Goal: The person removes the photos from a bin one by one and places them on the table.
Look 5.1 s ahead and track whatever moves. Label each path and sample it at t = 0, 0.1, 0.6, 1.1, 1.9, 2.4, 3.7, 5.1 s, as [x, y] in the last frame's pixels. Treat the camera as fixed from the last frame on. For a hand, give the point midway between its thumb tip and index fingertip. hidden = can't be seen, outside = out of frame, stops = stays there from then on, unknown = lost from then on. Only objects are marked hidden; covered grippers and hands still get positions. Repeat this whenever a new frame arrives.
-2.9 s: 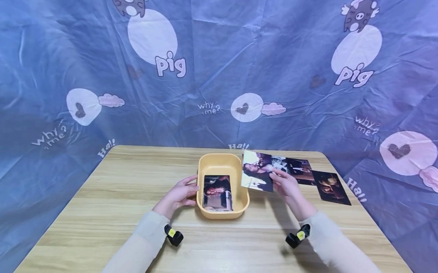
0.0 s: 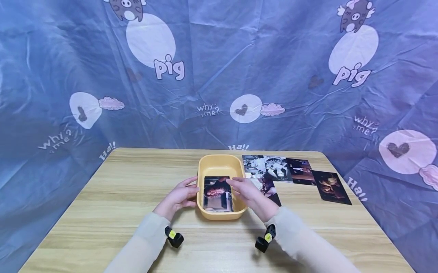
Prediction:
dark reddish portrait photo: [218, 194] [218, 194] [217, 193] [216, 192] [217, 186] [218, 179] hidden [285, 197]

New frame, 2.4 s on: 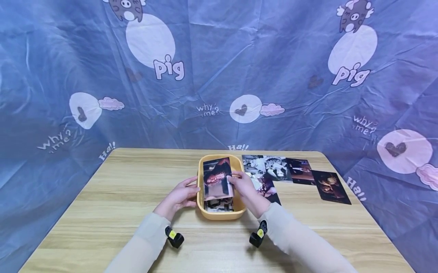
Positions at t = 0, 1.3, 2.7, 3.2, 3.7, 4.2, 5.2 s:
dark reddish portrait photo: [218, 179] hidden [285, 197] stops
black-and-white photo: [219, 205] [219, 205] [219, 205] [219, 205] [219, 205] [217, 192] [218, 180]

